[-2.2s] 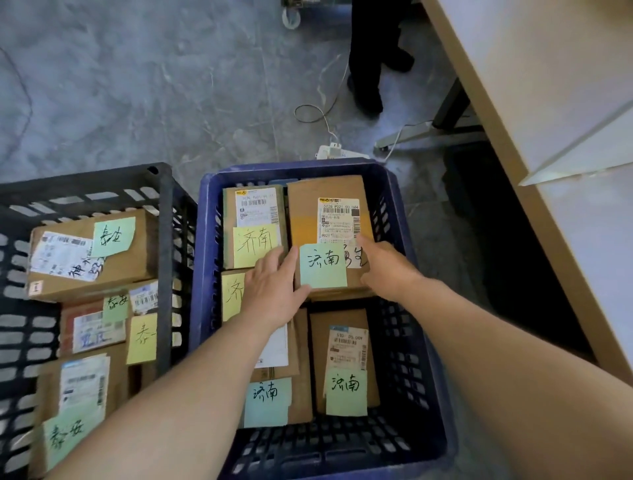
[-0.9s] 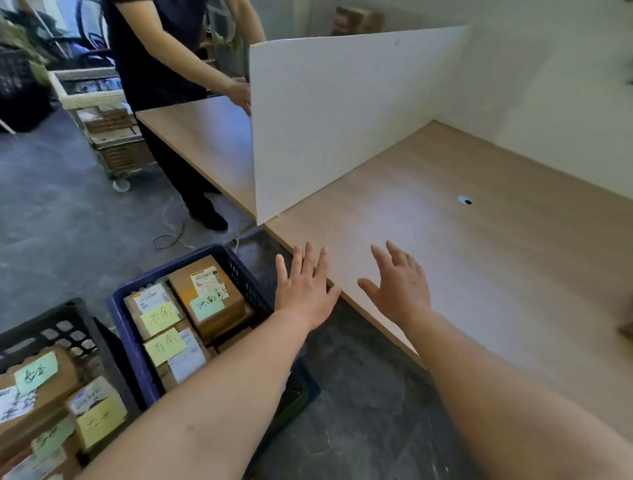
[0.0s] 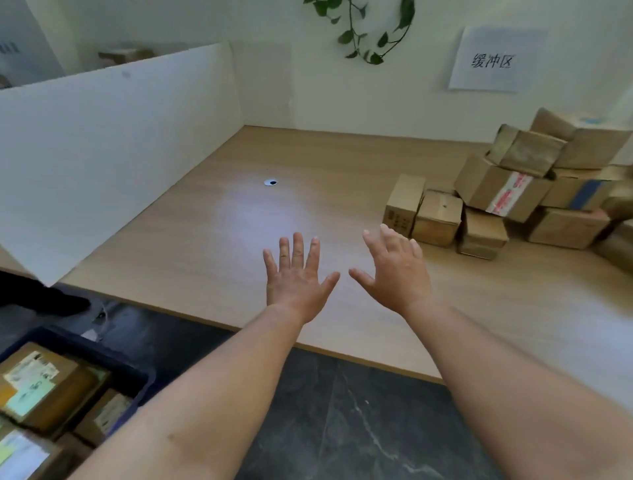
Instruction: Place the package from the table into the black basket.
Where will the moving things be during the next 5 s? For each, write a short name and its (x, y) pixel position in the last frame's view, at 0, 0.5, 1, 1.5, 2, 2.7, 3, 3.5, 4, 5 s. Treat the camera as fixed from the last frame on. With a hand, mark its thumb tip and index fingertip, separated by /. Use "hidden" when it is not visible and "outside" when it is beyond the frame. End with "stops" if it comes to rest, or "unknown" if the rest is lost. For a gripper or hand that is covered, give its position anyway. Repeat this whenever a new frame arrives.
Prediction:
small cardboard box with yellow note: (526, 150) (526, 150) (526, 150) (526, 150) (529, 147) (463, 162) (399, 202) (309, 265) (202, 340) (7, 365)
left hand: (336, 267)/(313, 232) (413, 249)/(399, 215) (469, 212)/(455, 181) (529, 154)/(504, 134) (538, 120)/(513, 131) (461, 168)/(451, 157) (393, 214)/(373, 189) (296, 276)/(258, 230) (183, 367)/(143, 310) outside
right hand: (350, 266)/(367, 226) (431, 251)/(454, 221) (496, 221)/(520, 199) (564, 168)/(579, 157) (561, 131)/(554, 151) (489, 160)/(491, 151) (420, 211)/(418, 183) (332, 264)/(326, 215) (219, 316)/(195, 281) (45, 351)/(4, 332)

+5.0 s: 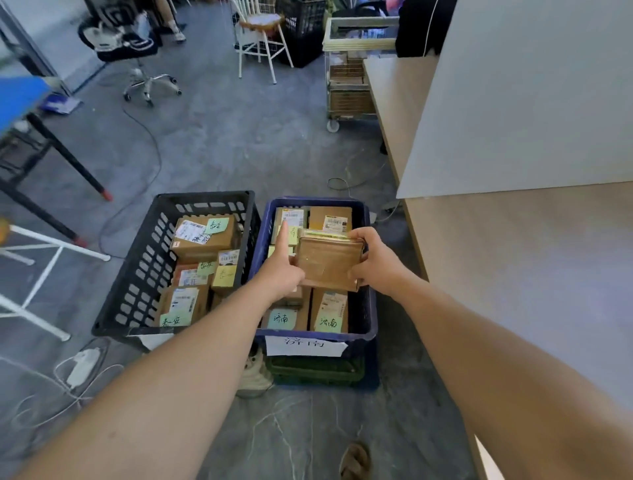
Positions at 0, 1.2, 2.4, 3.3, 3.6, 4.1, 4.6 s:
small cardboard box with yellow note: (328, 260) (201, 198) (220, 311) (218, 313) (220, 316) (220, 316) hidden
left hand: (300, 275)/(284, 217) (169, 221)/(168, 190) (183, 315)/(196, 292) (181, 286)/(188, 264) (170, 262)/(178, 236) (196, 252)/(214, 216) (268, 398)/(301, 322)
right hand: (350, 274)/(349, 231) (205, 215)/(201, 187) (206, 303)/(212, 299) (211, 288)/(216, 282) (192, 266)/(217, 238) (207, 266)/(249, 228) (283, 444)/(367, 403)

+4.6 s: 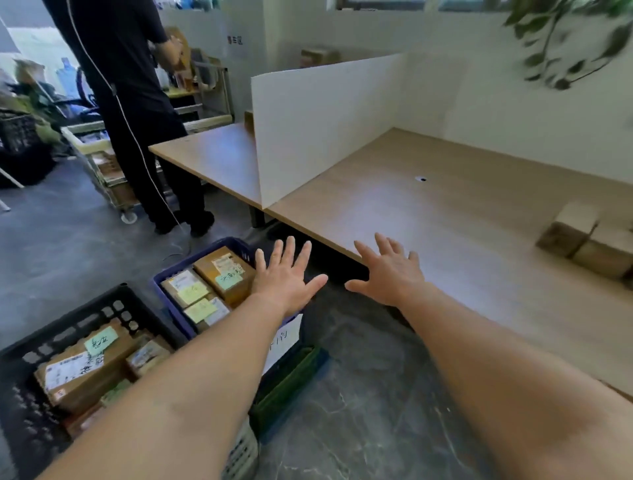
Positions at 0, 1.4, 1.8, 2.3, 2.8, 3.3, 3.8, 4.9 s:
cardboard box with round blue sticker and yellow note: hidden outside outside outside outside outside outside (466, 264)
left hand: (324, 271)/(306, 238) outside outside outside outside outside outside (474, 218)/(438, 241)
right hand: (345, 279)/(356, 235) outside outside outside outside outside outside (485, 221)/(476, 240)

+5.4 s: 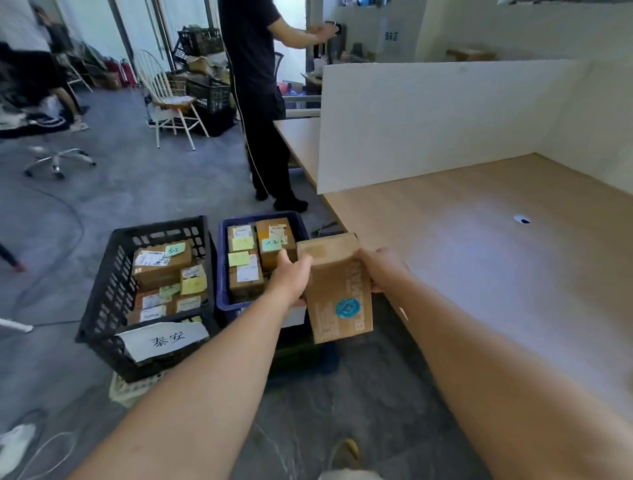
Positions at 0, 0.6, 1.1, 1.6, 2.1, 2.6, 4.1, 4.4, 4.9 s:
cardboard box with round blue sticker and yellow note: (335, 287) (239, 230) (197, 223) (142, 205) (140, 265) (147, 295) (153, 297) (151, 285) (140, 291)
left hand: (308, 257)/(288, 248) (208, 234)/(208, 206) (181, 229)/(175, 229) (135, 225)/(115, 203) (124, 279)/(111, 252) (131, 308)/(125, 283) (132, 313)/(127, 282) (133, 299)/(125, 268) (123, 304)/(115, 274)
right hand: (354, 249)/(358, 262) (261, 229)/(262, 189) (212, 219)/(214, 213) (157, 221)/(155, 189) (148, 278)/(151, 249) (156, 304)/(160, 278) (166, 300)/(165, 282) (165, 289)/(163, 270) (156, 296)/(152, 279)

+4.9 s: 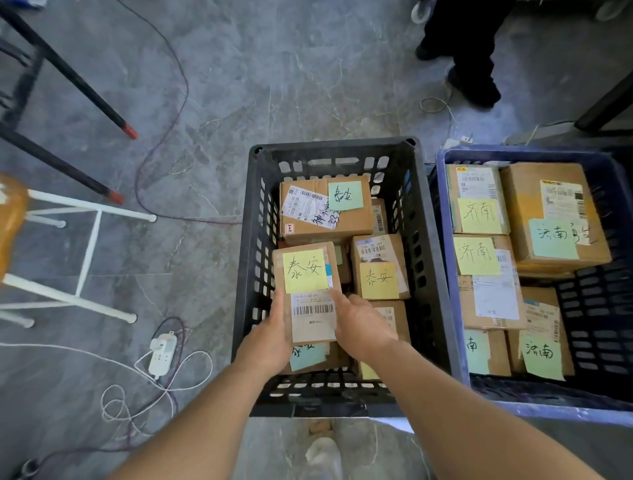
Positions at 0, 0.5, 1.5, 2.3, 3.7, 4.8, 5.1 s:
cardboard box with round blue sticker and yellow note: (309, 293) (303, 274) (313, 315) (306, 294) (311, 262) (315, 255) (313, 256)
left hand: (292, 332)/(278, 272) (283, 307)/(275, 265) (296, 344)/(268, 319) (284, 318)/(275, 291) (290, 279)/(276, 241) (289, 271)/(279, 239) (286, 285)/(273, 255)
right hand: (342, 324)/(331, 279) (325, 302)/(321, 264) (341, 298)/(324, 261) (344, 287)/(339, 266) (341, 277)/(349, 245) (338, 276)/(340, 246) (343, 286)/(339, 265)

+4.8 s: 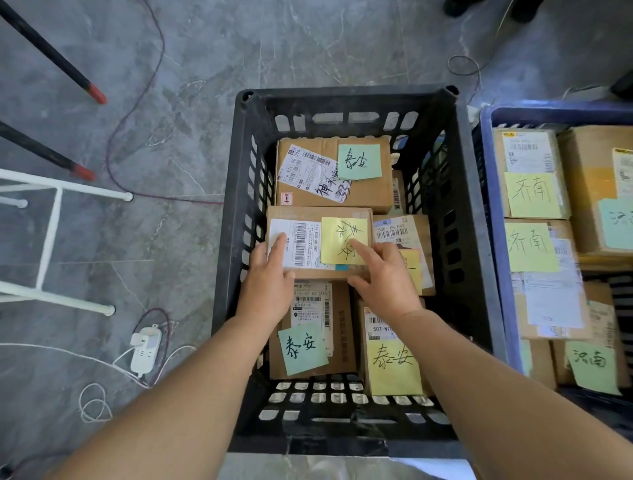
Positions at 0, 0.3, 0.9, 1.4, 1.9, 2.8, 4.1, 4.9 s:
cardboard box with round blue sticker and yellow note: (319, 242) (317, 244) (319, 241) (319, 241) (315, 270) (316, 277) (310, 166) (308, 167)
left hand: (289, 265)/(276, 225) (286, 285)/(268, 246) (288, 324)/(291, 283) (303, 358)/(299, 310) (283, 303)/(250, 277) (283, 302)/(257, 255) (265, 204)/(261, 159) (287, 225)/(272, 166)
right hand: (351, 271)/(354, 233) (359, 286)/(353, 258) (327, 328)/(327, 290) (322, 347)/(329, 308) (361, 285)/(375, 281) (362, 308)/(372, 256) (355, 205)/(356, 167) (398, 226)/(400, 171)

